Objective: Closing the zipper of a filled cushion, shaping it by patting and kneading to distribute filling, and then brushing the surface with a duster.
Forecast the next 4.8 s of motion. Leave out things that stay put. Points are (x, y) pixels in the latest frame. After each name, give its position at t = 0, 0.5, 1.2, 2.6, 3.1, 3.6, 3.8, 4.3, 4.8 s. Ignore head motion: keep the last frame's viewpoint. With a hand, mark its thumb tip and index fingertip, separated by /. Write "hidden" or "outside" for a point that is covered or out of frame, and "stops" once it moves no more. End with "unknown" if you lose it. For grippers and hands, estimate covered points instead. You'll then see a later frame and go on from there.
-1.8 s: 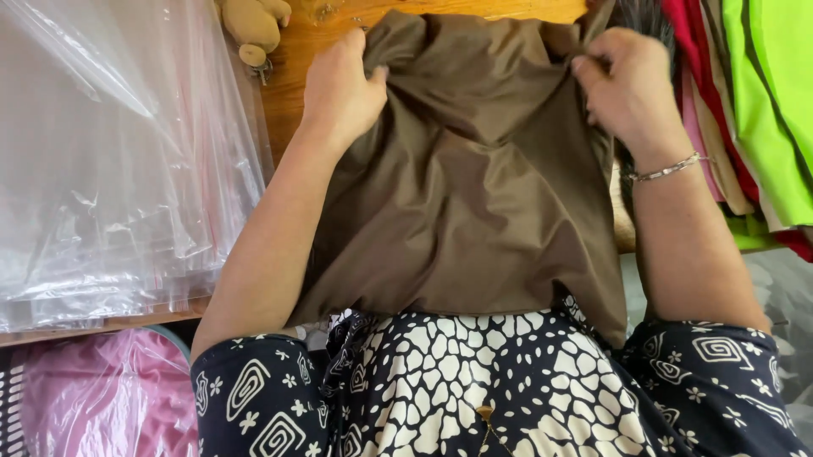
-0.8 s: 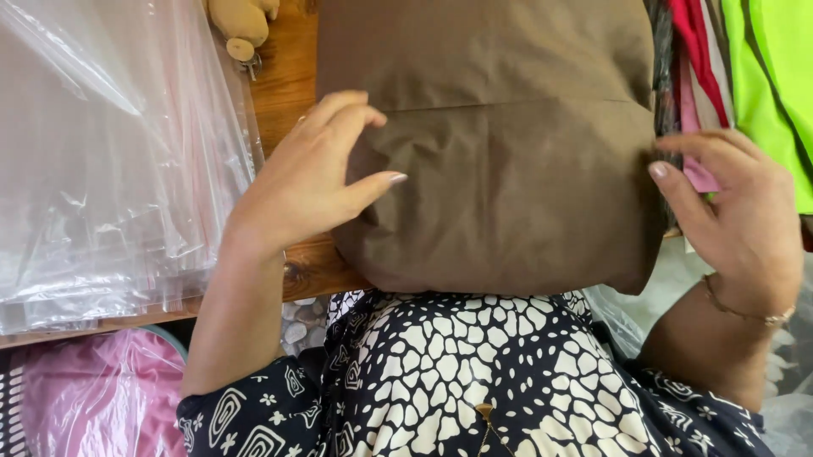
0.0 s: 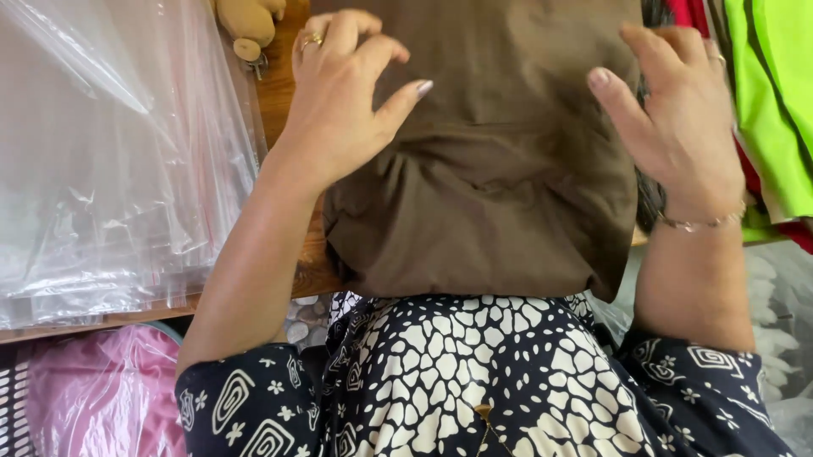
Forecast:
brown cushion: (480, 133) (464, 131) (465, 137) (467, 134) (481, 105) (480, 96) (485, 92) (484, 89) (467, 72)
left hand: (425, 89)/(401, 63) (449, 60)/(441, 51) (446, 65)/(434, 49) (437, 49)/(432, 33) (506, 105)/(455, 19) (472, 121)/(444, 26) (453, 101)/(438, 81) (470, 160)/(451, 43) (441, 150)/(418, 12)
right hand: (598, 77)/(623, 31) (513, 41)/(521, 6) (508, 25)/(539, 22) (497, 31)/outside (480, 58)/(515, 31) (499, 127)/(494, 37) (497, 99)/(515, 78) (512, 100)/(509, 30) (516, 114)/outside

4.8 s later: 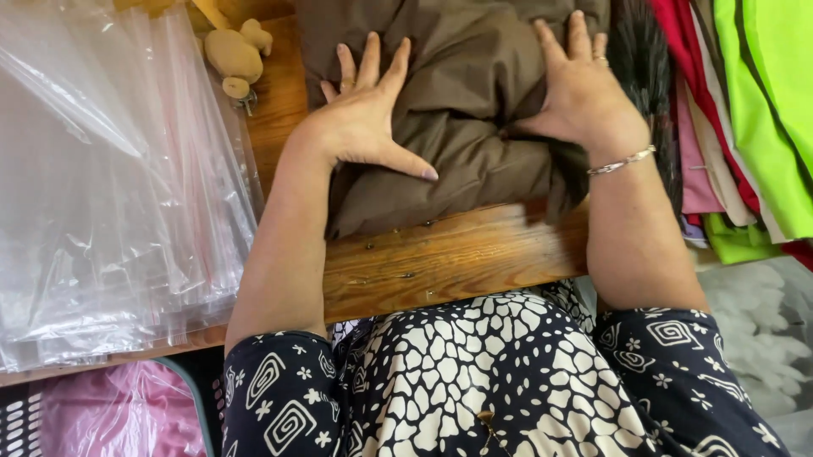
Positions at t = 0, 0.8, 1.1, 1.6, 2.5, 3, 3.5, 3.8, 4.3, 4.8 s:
brown cushion: (457, 99) (461, 100) (466, 106) (455, 168) (444, 144) (449, 173) (449, 163) (451, 162) (450, 162) (470, 157)
left hand: (433, 179)/(405, 41) (489, 201)/(465, 103) (474, 210)/(451, 101) (447, 308)/(447, 232) (426, 124)/(402, 72) (451, 45)/outside (445, 73)/(433, 23) (457, 75)/(440, 26) (436, 72)/(387, 20) (451, 102)/(420, 90)
right hand: (509, 136)/(543, 17) (494, 167)/(517, 105) (527, 214)/(558, 135) (575, 313)/(560, 230) (463, 202)/(476, 137) (462, 94)/(479, 24) (438, 87)/(441, 48) (496, 32)/(531, 7) (546, 25)/(577, 3) (505, 101)/(537, 104)

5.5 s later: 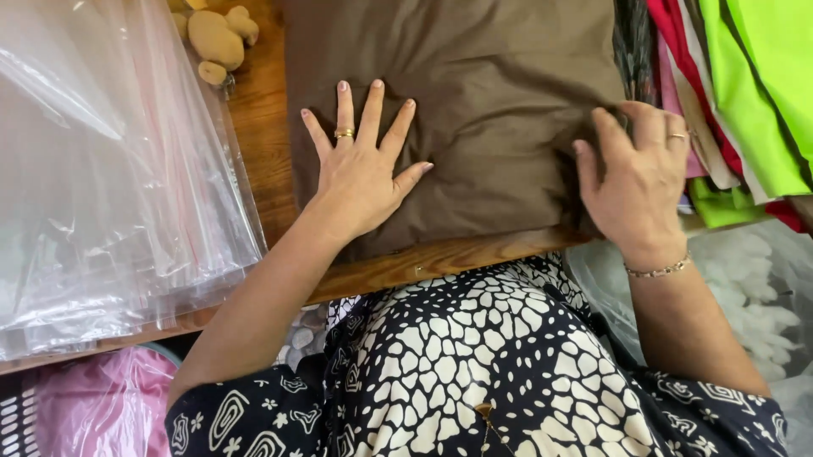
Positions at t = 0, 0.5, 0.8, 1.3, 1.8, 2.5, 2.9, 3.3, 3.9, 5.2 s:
brown cushion: (455, 108) (449, 112) (437, 115) (431, 121) (435, 115) (469, 119) (466, 122) (461, 114) (462, 102) (463, 113)
black feather duster: (635, 70) (625, 100) (638, 95) (456, 127) (355, 138) (381, 157) outside (472, 43) outside outside
left hand: (430, 165)/(408, 105) (434, 210)/(436, 223) (453, 273)/(449, 210) (421, 154)/(401, 88) (424, 166)/(408, 97) (473, 187)/(468, 149) (467, 178)/(462, 115) (454, 162)/(429, 109) (450, 119)/(409, 104) (386, 156)/(327, 136)
right hand: (580, 147)/(596, 117) (597, 162)/(629, 154) (626, 124)/(643, 116) (544, 148)/(508, 122) (446, 137)/(416, 121) (452, 117)/(425, 110) outside (535, 50)/(532, 29) outside outside

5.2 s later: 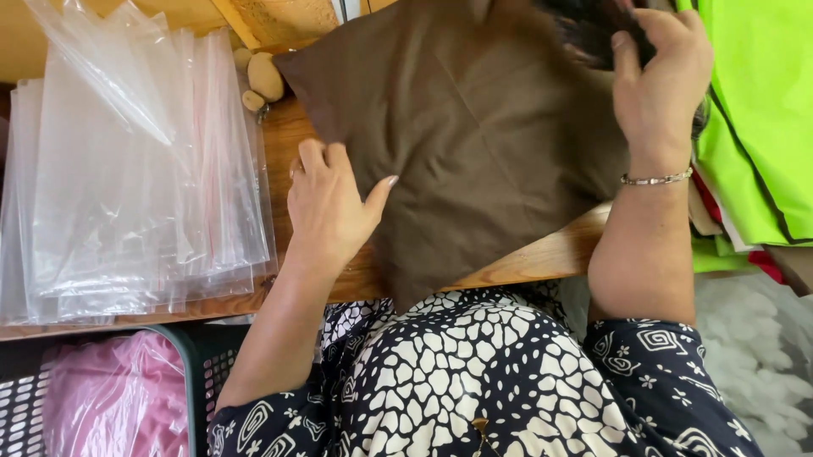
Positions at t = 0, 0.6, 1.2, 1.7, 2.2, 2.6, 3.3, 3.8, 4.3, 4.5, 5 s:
brown cushion: (464, 140) (465, 137) (466, 170) (474, 163) (467, 162) (460, 171) (464, 165) (460, 155) (454, 163) (458, 161) (450, 159)
black feather duster: (610, 32) (595, 43) (595, 37) (603, 49) (585, 47) (478, 63) (587, 99) (525, 130) (538, 112) (515, 110) (518, 119)
left hand: (392, 172)/(341, 149) (448, 185)/(423, 126) (443, 166)/(427, 138) (407, 116)/(339, 76) (466, 164)/(443, 110) (474, 171)/(470, 133) (465, 164)/(447, 113) (448, 163)/(421, 125) (435, 160)/(367, 97) (420, 159)/(417, 107) (447, 170)/(404, 140)
right hand: (620, 38)/(626, 13) (635, 66)/(626, 50) (609, 41)/(608, 18) (625, 59)/(620, 42) (600, 61)/(601, 44) (526, 84)/(511, 65) (618, 147)/(604, 134) (575, 181)/(561, 156) (532, 195)/(573, 151) (530, 201)/(555, 160) (532, 193)/(559, 170)

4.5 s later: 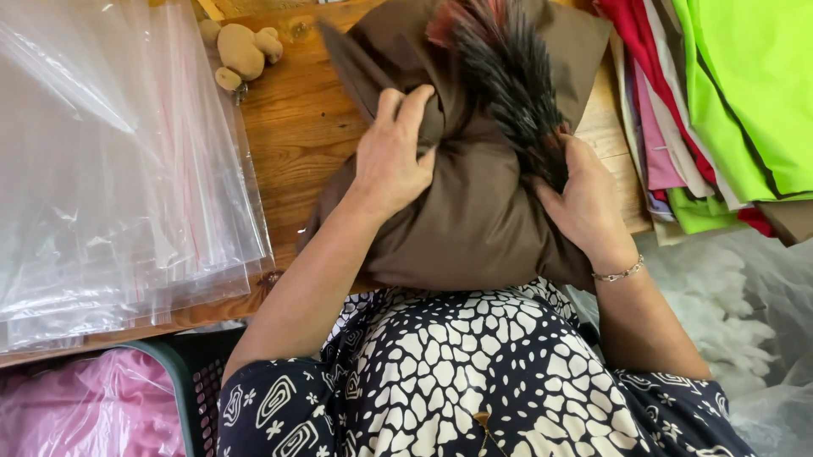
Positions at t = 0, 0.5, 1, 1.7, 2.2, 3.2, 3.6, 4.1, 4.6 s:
brown cushion: (460, 142) (449, 141) (448, 138) (444, 135) (444, 136) (463, 148) (473, 163) (477, 168) (473, 161)
black feather duster: (514, 86) (514, 97) (517, 94) (596, 53) (518, 37) (491, 161) (602, 68) (451, 84) (367, 178)
left hand: (422, 142)/(418, 85) (448, 152)/(401, 123) (437, 134)/(403, 117) (450, 144)/(419, 92) (453, 150)/(422, 97) (502, 242)/(477, 178) (491, 248)/(480, 164) (487, 249)/(473, 172) (487, 252)/(480, 176)
right hand: (533, 179)/(556, 136) (531, 171)/(556, 146) (534, 168)/(563, 139) (626, 88)/(614, 65) (553, 76)/(546, 54) (566, 210)/(559, 183) (633, 89)/(634, 86) (522, 115)/(496, 96) (477, 160)/(439, 135)

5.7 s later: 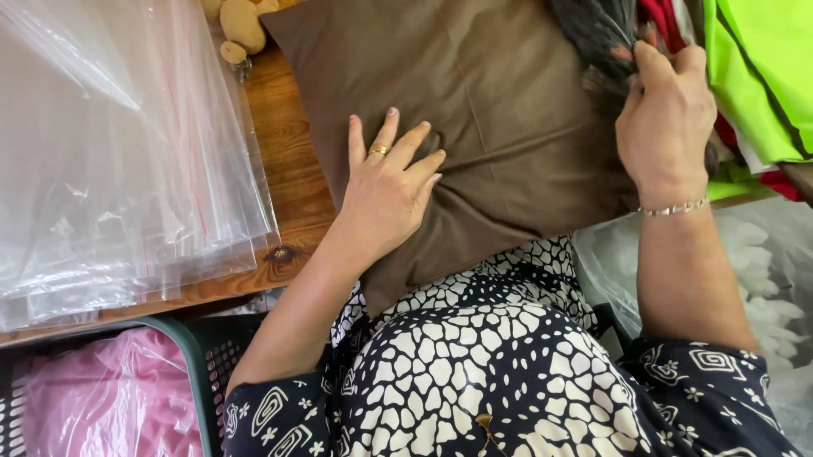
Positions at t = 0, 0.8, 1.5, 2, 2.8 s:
brown cushion: (467, 124) (469, 124) (459, 135) (471, 131) (492, 166)
black feather duster: (607, 44) (445, 125) (597, 74) (468, 193) (583, 55)
left hand: (436, 177)/(443, 155) (452, 197)/(409, 124) (402, 175)/(334, 123) (375, 58)/(342, 31) (471, 240)/(482, 170)
right hand: (637, 88)/(630, 51) (542, 170)/(514, 144) (593, 147)/(623, 104) (551, 235)/(547, 207) (617, 59)/(614, 63)

